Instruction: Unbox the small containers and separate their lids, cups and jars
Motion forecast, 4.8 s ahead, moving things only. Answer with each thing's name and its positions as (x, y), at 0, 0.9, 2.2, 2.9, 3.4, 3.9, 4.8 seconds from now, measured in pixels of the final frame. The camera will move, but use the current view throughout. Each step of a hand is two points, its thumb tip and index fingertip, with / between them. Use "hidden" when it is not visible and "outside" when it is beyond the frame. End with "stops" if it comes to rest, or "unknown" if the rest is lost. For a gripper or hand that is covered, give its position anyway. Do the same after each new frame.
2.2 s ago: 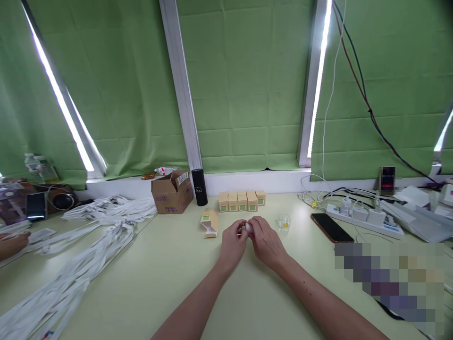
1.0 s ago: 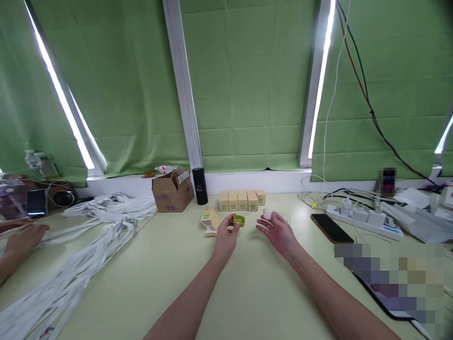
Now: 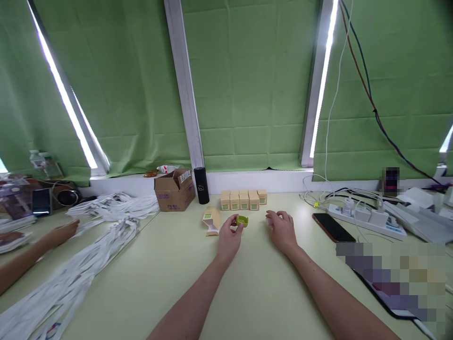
green plastic lid: (243, 220) (244, 220) (253, 224) stops
left hand: (242, 223)/(238, 216) (245, 225)/(240, 215) (247, 222)/(256, 236) (247, 227)/(248, 218) (248, 226)/(249, 224) (248, 229)/(248, 230) (249, 232)/(248, 218)
right hand: (276, 227)/(265, 214) (253, 241)/(248, 241) (254, 231)/(254, 219) (254, 232)/(254, 219) (254, 231)/(254, 218) (253, 235)/(250, 222) (255, 233)/(253, 214)

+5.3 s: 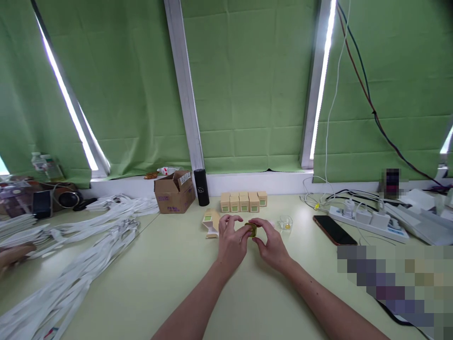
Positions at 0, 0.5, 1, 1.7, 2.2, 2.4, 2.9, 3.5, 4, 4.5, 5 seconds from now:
green plastic lid: (252, 230) (250, 232) (249, 231) (250, 231) (251, 230) (250, 230) (251, 229) (251, 227) (232, 225) stops
left hand: (245, 230)/(253, 228) (245, 230)/(252, 234) (244, 229)/(247, 233) (243, 231)/(247, 235) (243, 231)/(247, 236) (244, 231)/(247, 235) (244, 231)/(247, 235) (234, 221)/(235, 223) (227, 218)/(228, 222) (239, 222)/(241, 223) (250, 223)/(252, 228)
right hand: (257, 238)/(251, 222) (256, 238)/(247, 225) (256, 237)/(248, 225) (257, 237)/(249, 226) (256, 236)/(250, 225) (257, 236)/(250, 225) (257, 235)/(250, 224) (258, 234)/(253, 224) (236, 229)/(231, 220) (262, 253)/(251, 250) (260, 252)/(253, 256)

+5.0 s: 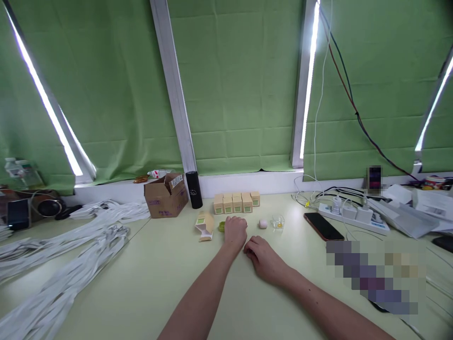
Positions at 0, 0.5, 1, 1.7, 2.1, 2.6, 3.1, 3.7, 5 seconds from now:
small tan box with green label: (256, 198) (256, 198) (256, 198) (255, 198) (254, 200) (255, 200) (257, 205) (247, 236) (248, 240)
left hand: (244, 224)/(246, 229) (240, 224)/(241, 227) (232, 245)/(234, 248) (233, 250)/(237, 250) (232, 248)/(237, 248) (233, 249)/(237, 249) (232, 247)/(237, 249) (231, 248)/(237, 230) (241, 253)/(237, 228)
right hand: (253, 253)/(246, 257) (253, 253)/(246, 256) (253, 253)/(245, 255) (259, 209)/(254, 204) (259, 203)/(254, 191) (260, 205)/(255, 194) (256, 204)/(258, 199) (252, 244)/(250, 225) (266, 247)/(258, 230)

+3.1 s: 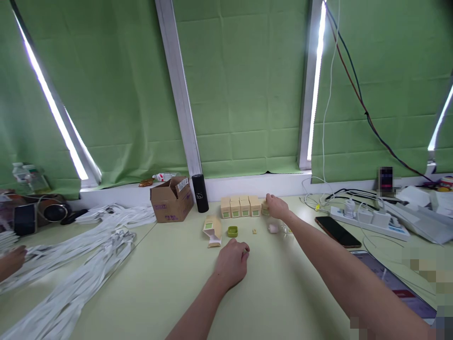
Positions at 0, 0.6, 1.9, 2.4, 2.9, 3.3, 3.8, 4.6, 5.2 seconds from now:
small tan box with green label: (266, 209) (261, 243) (261, 247) (257, 242) (260, 236) (262, 236) (263, 241) stops
left hand: (244, 254)/(249, 256) (243, 255)/(249, 236) (254, 260)/(248, 234) (255, 254)/(250, 237) (251, 245)/(258, 233) (252, 244)/(260, 235) (257, 251)/(263, 237) (257, 252)/(262, 237) (256, 252)/(262, 230)
right hand: (265, 208)/(267, 202) (266, 250)/(262, 230) (279, 253)/(270, 236) (273, 249)/(266, 242) (274, 236)/(270, 228) (271, 243)/(267, 227) (269, 248)/(266, 231) (287, 230)/(283, 220) (280, 240)/(269, 234)

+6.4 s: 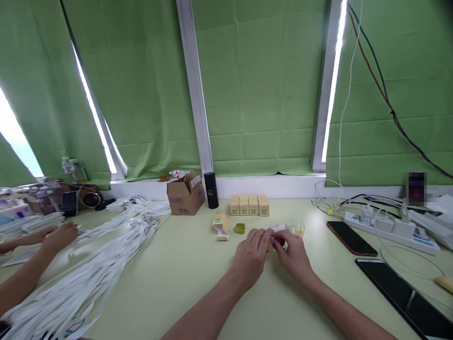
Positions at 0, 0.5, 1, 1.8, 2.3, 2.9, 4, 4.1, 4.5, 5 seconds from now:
small tan box with green label: (273, 234) (266, 233) (250, 221) (252, 227) (263, 233) (270, 227) (266, 230) (268, 229) stops
clear jar with green lid: (267, 234) (272, 232) (277, 235) (275, 246) stops
left hand: (264, 248)/(272, 229) (260, 243)/(265, 223) (249, 232)/(242, 212) (244, 225)/(250, 225) (252, 229)/(259, 223) (263, 239)/(262, 223) (263, 244)/(261, 224) (262, 248)/(261, 225) (260, 245)/(261, 226) (263, 240)/(261, 228)
right hand: (272, 238)/(272, 244) (280, 229)/(279, 234) (284, 226)/(284, 230) (275, 236)/(273, 232) (270, 237)/(266, 233) (277, 231)/(273, 228) (273, 233)/(271, 228) (276, 231)/(272, 229) stops

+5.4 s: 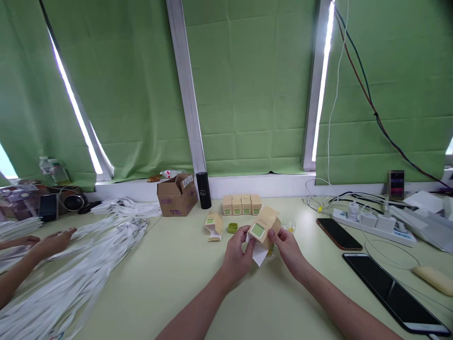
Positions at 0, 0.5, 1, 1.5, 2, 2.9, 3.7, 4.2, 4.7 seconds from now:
small tan box with green label: (263, 231) (267, 235) (264, 233) (261, 233) (197, 202) (203, 226) stops
clear jar with green lid: (270, 251) (270, 251) (270, 251) (270, 251) (270, 251) (270, 251) (267, 245) (260, 244) (254, 233)
left hand: (254, 238)/(255, 231) (253, 236)/(254, 230) (252, 235)/(250, 237) (241, 234)/(249, 233) (191, 207)/(189, 209) (199, 222)/(196, 226) (259, 253)/(259, 232) (265, 252)/(262, 240) (252, 227)/(254, 238)
right hand: (270, 230)/(264, 231) (270, 228)/(266, 229) (270, 231)/(265, 229) (278, 227)/(276, 224) (276, 227)/(274, 226) (273, 228)/(271, 228) (278, 247)/(269, 233) (276, 249)/(267, 233) (267, 247)/(263, 231)

